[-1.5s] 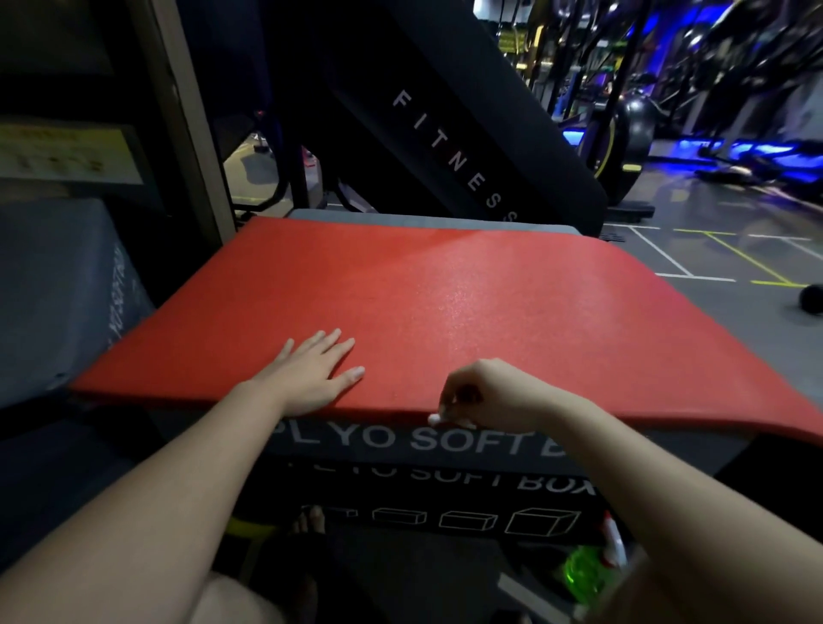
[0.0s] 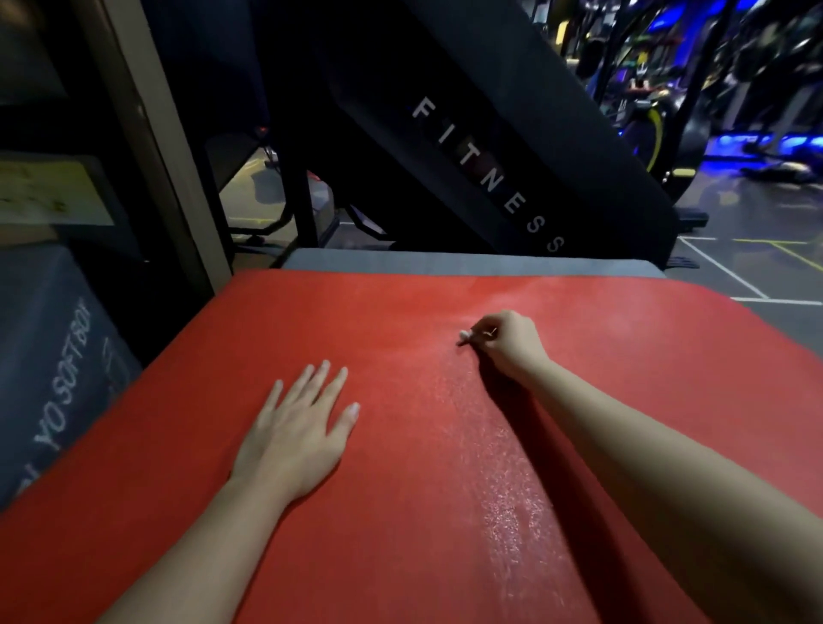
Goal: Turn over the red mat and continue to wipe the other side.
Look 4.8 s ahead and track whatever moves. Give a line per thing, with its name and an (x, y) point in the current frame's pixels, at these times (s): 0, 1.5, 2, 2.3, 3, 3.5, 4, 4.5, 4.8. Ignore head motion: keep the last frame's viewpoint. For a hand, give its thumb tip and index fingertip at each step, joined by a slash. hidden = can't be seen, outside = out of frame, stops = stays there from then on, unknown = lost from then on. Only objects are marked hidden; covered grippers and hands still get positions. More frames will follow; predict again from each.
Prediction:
red exercise mat: (469, 412) (469, 412) (469, 412) (469, 412) (469, 412) (469, 412) (469, 412) (500, 412) (519, 406)
small crumpled white wipe: (467, 336) (436, 286) (430, 297) (436, 331) (442, 380) (453, 489) outside outside outside
left hand: (349, 405)/(343, 359) (352, 400)/(344, 355) (350, 401)/(344, 359) (350, 401)/(342, 359) (352, 398)/(342, 361) (347, 446)/(334, 398) outside/(300, 518) outside/(306, 564) outside/(366, 564)
right hand: (463, 334)/(471, 337) (434, 284)/(440, 285) (435, 298)/(436, 301) (440, 332)/(448, 330) (445, 379)/(452, 377) (457, 490)/(463, 484) outside outside/(473, 622) outside/(547, 594)

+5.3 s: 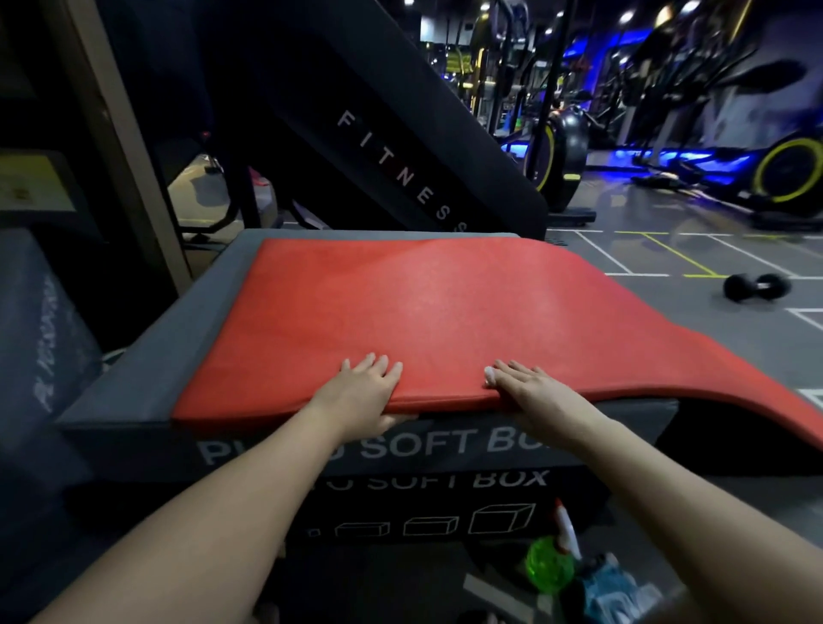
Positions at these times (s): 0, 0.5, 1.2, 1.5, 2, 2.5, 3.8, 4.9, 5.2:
red exercise mat: (495, 322) (463, 326) stops
small crumpled white wipe: (490, 376) (473, 393) (450, 355) (435, 317) (422, 287) (413, 263) (397, 248) (401, 285) (407, 308)
left hand: (401, 417)/(398, 357) (343, 367)/(339, 349) (331, 314)/(325, 302) (321, 302)/(316, 295) (326, 297)/(322, 285) (329, 297)/(324, 285) (327, 289)/(322, 276) (330, 302)/(322, 287) (330, 302)/(321, 286)
right hand: (503, 404)/(486, 365) (474, 397)/(481, 395) (455, 360)/(456, 355) (436, 320)/(442, 320) (423, 290)/(427, 290) (411, 264)/(419, 269) (394, 248)/(408, 253) (406, 290)/(406, 291) (414, 307)/(412, 308)

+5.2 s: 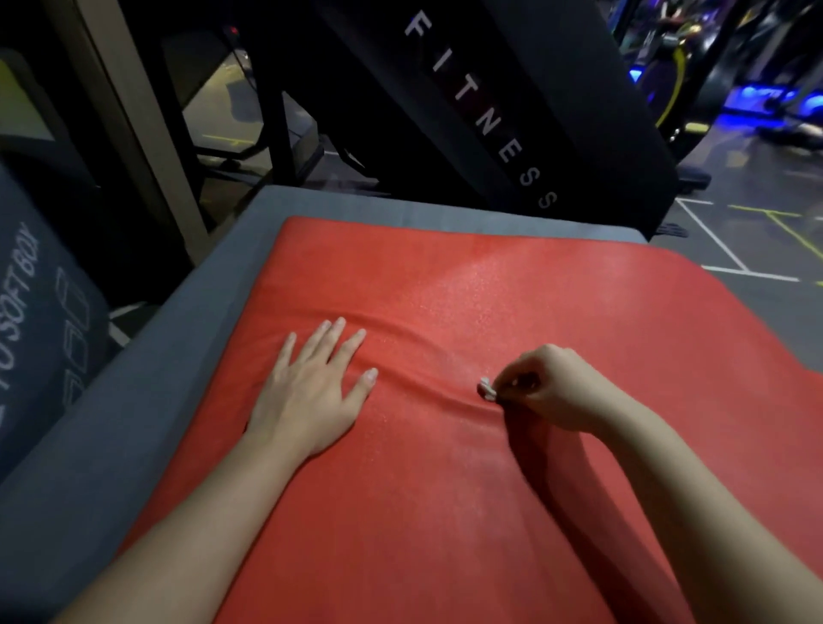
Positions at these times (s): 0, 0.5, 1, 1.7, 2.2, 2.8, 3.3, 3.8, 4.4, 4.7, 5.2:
small crumpled white wipe: (489, 389) (495, 452) (524, 570) outside (487, 583) (469, 466) (461, 405) (450, 310) (447, 268) (448, 239) (451, 229)
left hand: (370, 369)/(359, 326) (371, 373)/(368, 324) (339, 409)/(325, 371) (275, 516)/(266, 459) (299, 482)/(287, 432) (314, 413)/(304, 377) (305, 348)/(299, 318) (310, 348)/(305, 313) (310, 349)/(309, 308) stops
right hand: (501, 391)/(497, 390) (489, 448)/(497, 446) (536, 563)/(527, 557) outside (481, 594)/(497, 571) (467, 478)/(476, 463) (457, 411)/(470, 408) (443, 308)/(457, 314) (442, 271)/(455, 275) (442, 236)/(452, 243) (446, 229)/(459, 235)

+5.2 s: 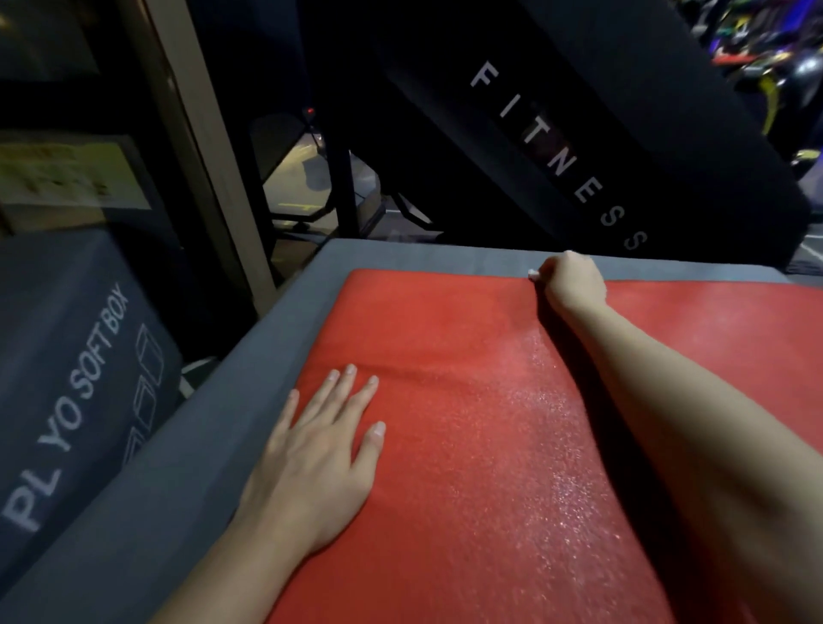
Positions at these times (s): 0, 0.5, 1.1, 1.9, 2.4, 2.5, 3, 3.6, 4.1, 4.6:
small crumpled white wipe: (535, 274) (500, 294) (506, 351) (520, 468) outside outside outside outside (486, 592) (490, 465)
left hand: (375, 422)/(375, 363) (376, 422)/(374, 365) (375, 424)/(373, 367) (378, 421)/(371, 376) (320, 543)/(304, 468) (299, 578)/(282, 494) outside/(238, 567) (253, 605)/(259, 520) (287, 465)/(292, 418) (319, 453)/(326, 394)
right hand: (530, 274)/(545, 281) (499, 298)/(510, 295) (505, 355)/(513, 354) (521, 479)/(530, 471) outside outside outside outside (490, 613)/(502, 590) (494, 470)/(507, 468)

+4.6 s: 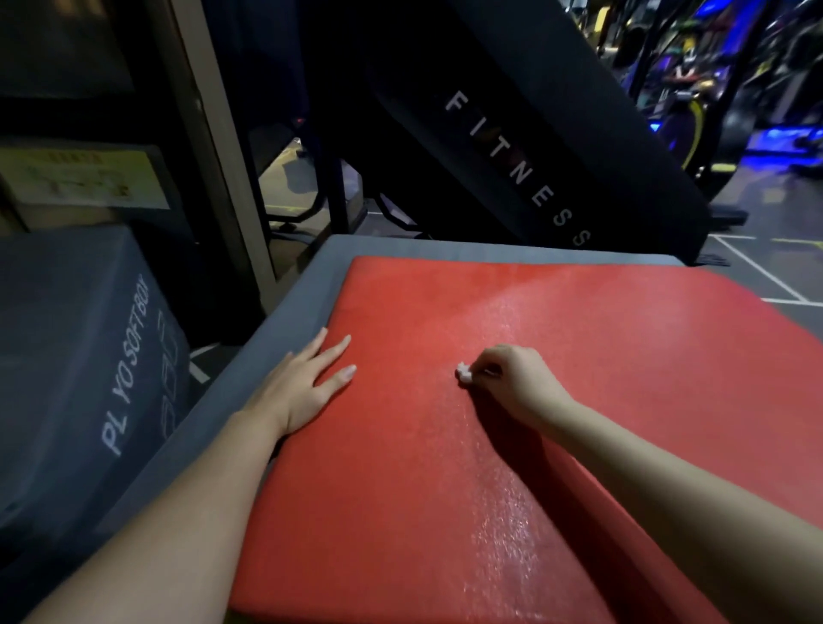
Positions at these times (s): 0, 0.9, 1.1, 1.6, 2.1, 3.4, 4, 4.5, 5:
small crumpled white wipe: (464, 373) (455, 286) (461, 273) (460, 257) (437, 266) (431, 384) (440, 482) (438, 564) (370, 560)
left hand: (353, 368)/(351, 337) (344, 366)/(352, 334) (342, 366)/(349, 336) (342, 364)/(350, 332) (340, 364)/(350, 334) (345, 365)/(350, 340) (344, 453)/(325, 401) (331, 496)/(306, 436) (327, 474)/(305, 414)
right hand: (467, 375)/(475, 376) (450, 285)/(462, 290) (454, 273)/(464, 277) (456, 257)/(463, 261) (432, 268)/(440, 268) (430, 384)/(438, 384) (444, 488)/(446, 484) (447, 582)/(446, 563) (381, 560)/(386, 543)

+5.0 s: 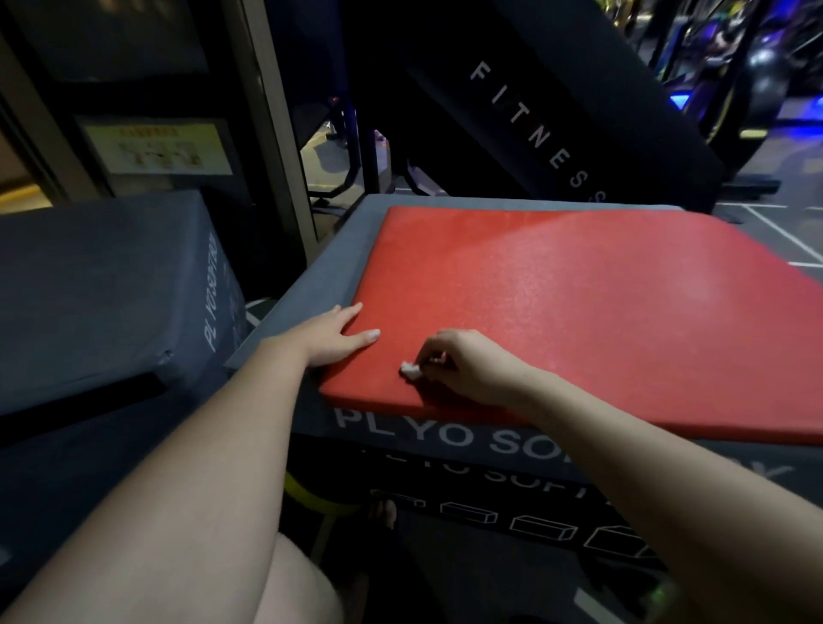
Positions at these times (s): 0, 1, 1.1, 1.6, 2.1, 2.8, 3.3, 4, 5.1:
small crumpled white wipe: (411, 371) (431, 276) (432, 254) (433, 223) (445, 205) (429, 209) (419, 238) (411, 307) (388, 333)
left hand: (379, 331)/(359, 302) (351, 287)/(348, 267) (352, 286)/(349, 266) (352, 281)/(348, 262) (349, 274)/(349, 259) (350, 280)/(349, 260) (353, 284)/(349, 265) (348, 293)/(338, 273) (327, 333)/(327, 311)
right hand: (419, 367)/(422, 364) (435, 274)/(439, 277) (430, 251)/(439, 257) (429, 221)/(442, 229) (442, 205)/(452, 214) (423, 208)/(432, 212) (418, 238)/(426, 242) (418, 311)/(416, 311) (389, 332)/(396, 333)

